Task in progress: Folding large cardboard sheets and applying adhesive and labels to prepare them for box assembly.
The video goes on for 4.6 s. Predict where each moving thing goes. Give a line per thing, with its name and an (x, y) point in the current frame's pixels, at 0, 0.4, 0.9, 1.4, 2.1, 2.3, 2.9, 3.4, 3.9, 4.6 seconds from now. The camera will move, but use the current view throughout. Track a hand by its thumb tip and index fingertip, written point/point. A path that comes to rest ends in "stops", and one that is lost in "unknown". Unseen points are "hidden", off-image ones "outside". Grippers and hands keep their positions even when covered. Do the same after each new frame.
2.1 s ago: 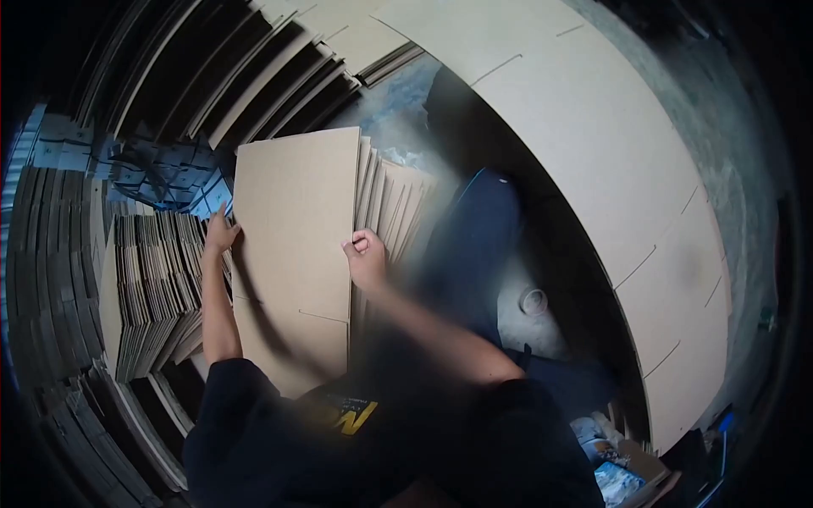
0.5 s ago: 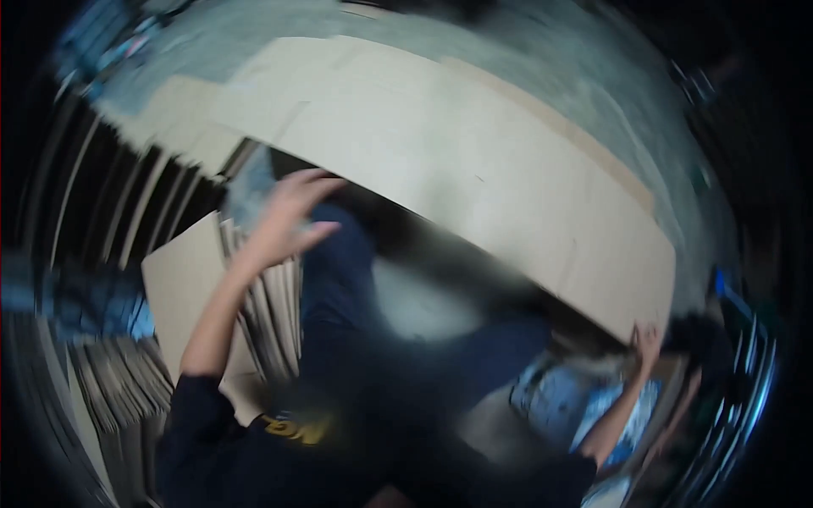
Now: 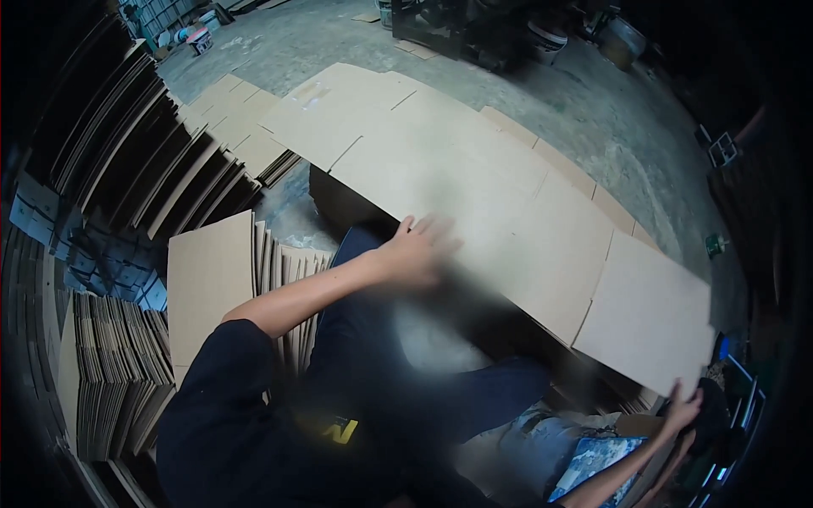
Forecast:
large slotted cardboard sheet: (476, 210) (471, 213) (473, 214) (503, 229) (500, 223) (494, 227) (498, 235) (511, 238) (510, 241) (497, 232)
left hand: (432, 282)/(460, 240) (443, 302)/(448, 288) (339, 183)/(328, 186) (382, 229)/(402, 224) (377, 231)/(403, 223) (388, 208)/(408, 188) (417, 185)/(421, 157) (427, 270)/(451, 259) (432, 275)/(453, 262) (437, 280)/(450, 268)
right hand: (681, 382)/(699, 387) (469, 297)/(480, 273) (469, 297)/(475, 287) (466, 301)/(471, 293) (496, 195)/(545, 192) (491, 203)/(541, 194) (491, 204)/(537, 192) (492, 198)/(532, 190) (617, 301)/(627, 308) (469, 304)/(473, 291)

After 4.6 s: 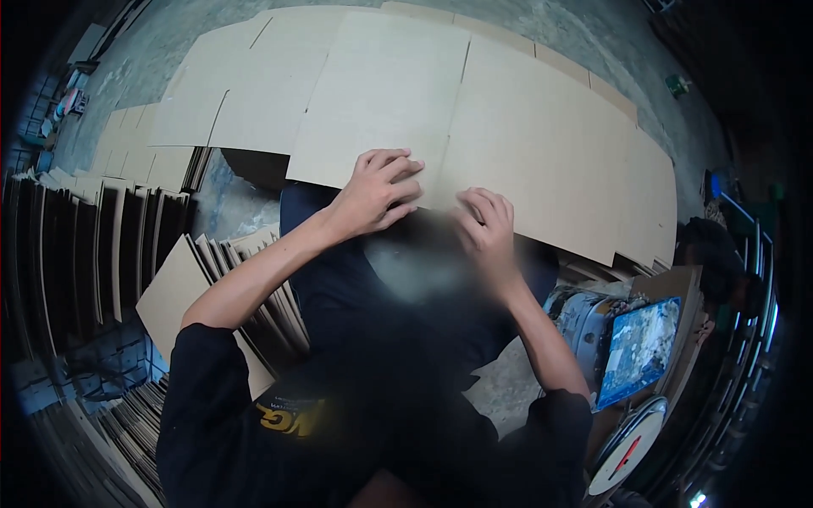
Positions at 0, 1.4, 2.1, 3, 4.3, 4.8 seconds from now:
left hand: (408, 209)/(419, 191) (432, 207)/(444, 189) (421, 206)/(441, 195) (424, 211)/(442, 196) (423, 208)/(444, 193) (412, 201)/(418, 193)
right hand: (455, 223)/(455, 208) (455, 215)/(455, 208) (458, 182)/(463, 165) (445, 112)/(454, 102) (473, 141)/(479, 140) (451, 211)/(447, 202)

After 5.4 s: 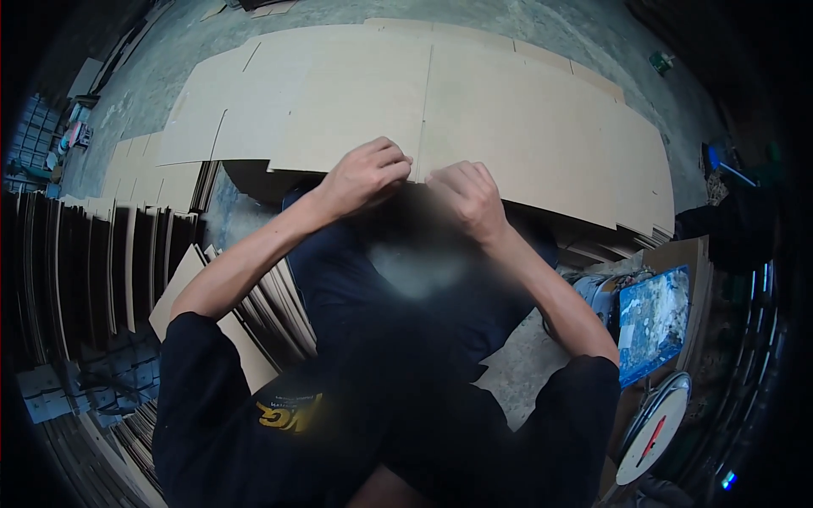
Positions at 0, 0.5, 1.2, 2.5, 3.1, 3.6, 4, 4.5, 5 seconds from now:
large slotted cardboard sheet: (434, 117) (442, 102) (454, 98) (438, 90) (441, 87) (440, 86) outside hidden (76, 197)
left hand: (396, 181)/(398, 176) (390, 145)/(399, 135) (386, 150)/(402, 139) (395, 140)/(406, 126) (400, 139)/(406, 129) (386, 142)/(406, 119) (294, 74)/(290, 50) (42, 147)/(42, 121) unknown
right hand: (438, 190)/(435, 184) (461, 160)/(453, 144) (450, 166)/(440, 148) (449, 151)/(444, 142) (451, 161)/(433, 136) (441, 153)/(435, 145) outside unknown

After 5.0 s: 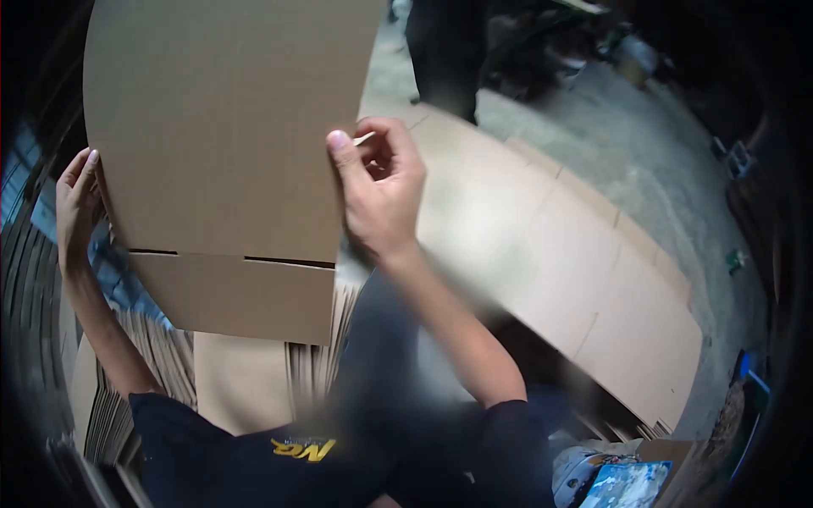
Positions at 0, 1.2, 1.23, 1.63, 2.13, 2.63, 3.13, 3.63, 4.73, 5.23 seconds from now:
large slotted cardboard sheet: (229, 159) (231, 347) (230, 348) (232, 346) (229, 345) (227, 347) (218, 344) stops
left hand: (87, 163)/(97, 158) (179, 335)/(179, 340) (179, 336)/(178, 339) stops
right hand: (329, 141)/(346, 144) (266, 335)/(276, 336) (265, 335)/(275, 337) (265, 333)/(274, 335) (261, 332)/(270, 334) (259, 332)/(268, 334) stops

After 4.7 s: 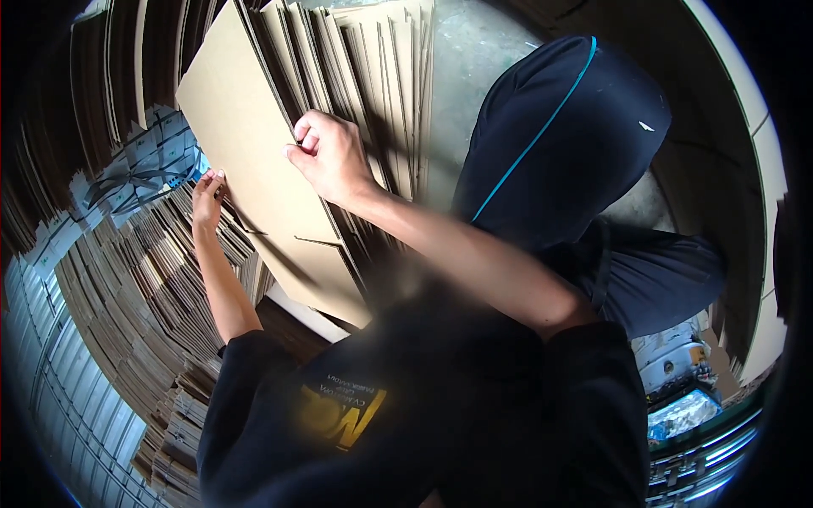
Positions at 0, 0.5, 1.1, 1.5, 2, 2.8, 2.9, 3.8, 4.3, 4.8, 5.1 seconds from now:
large slotted cardboard sheet: (258, 171) (257, 170) (262, 168) (260, 142) outside outside outside outside hidden hidden hidden
small pale plastic glue spreader: hidden hidden hidden (657, 438) (657, 438) (660, 435) (662, 434) (689, 422) (741, 419) hidden hidden
left hand: (220, 173)/(218, 171) (220, 172)/(217, 172) (228, 173)/(220, 160) (203, 152)/(193, 141) unknown
right hand: (287, 147)/(301, 139) (293, 144)/(306, 138) (289, 150)/(309, 140) (401, 113)/(429, 79) (697, 383)/(696, 396) (658, 430)/(658, 427) (661, 431)/(660, 429) (688, 417)/(688, 416) (731, 405)/(738, 401) unknown

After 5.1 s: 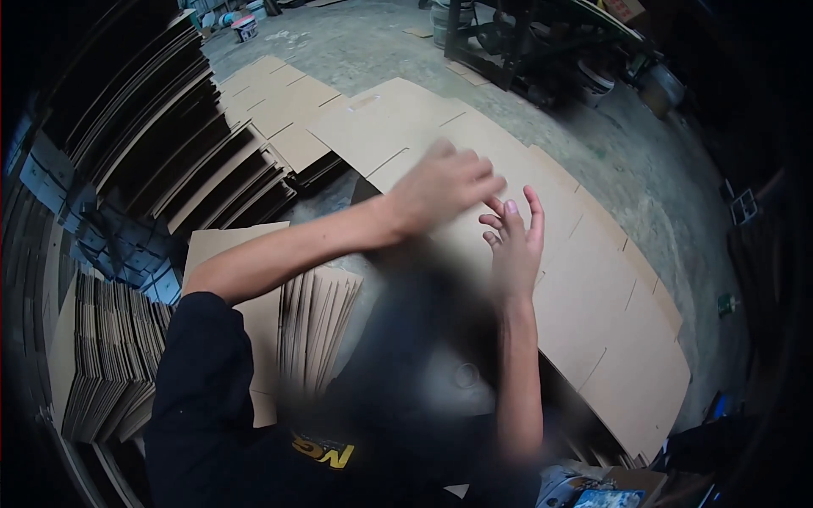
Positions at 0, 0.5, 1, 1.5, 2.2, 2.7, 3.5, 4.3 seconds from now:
small pale plastic glue spreader: (422, 147) (344, 92) (345, 103) (338, 98) (342, 106) (338, 100) (371, 98) (351, 89)
left hand: (476, 193)/(490, 186) (335, 91)/(331, 86) (336, 106)/(331, 103) (334, 100)/(327, 96) (335, 106)/(329, 102) (332, 99)/(326, 94) (362, 98)/(359, 86) (345, 90)/(339, 83)
right hand: (504, 203)/(518, 192) (448, 266)/(453, 229) (450, 271)/(454, 229) stops

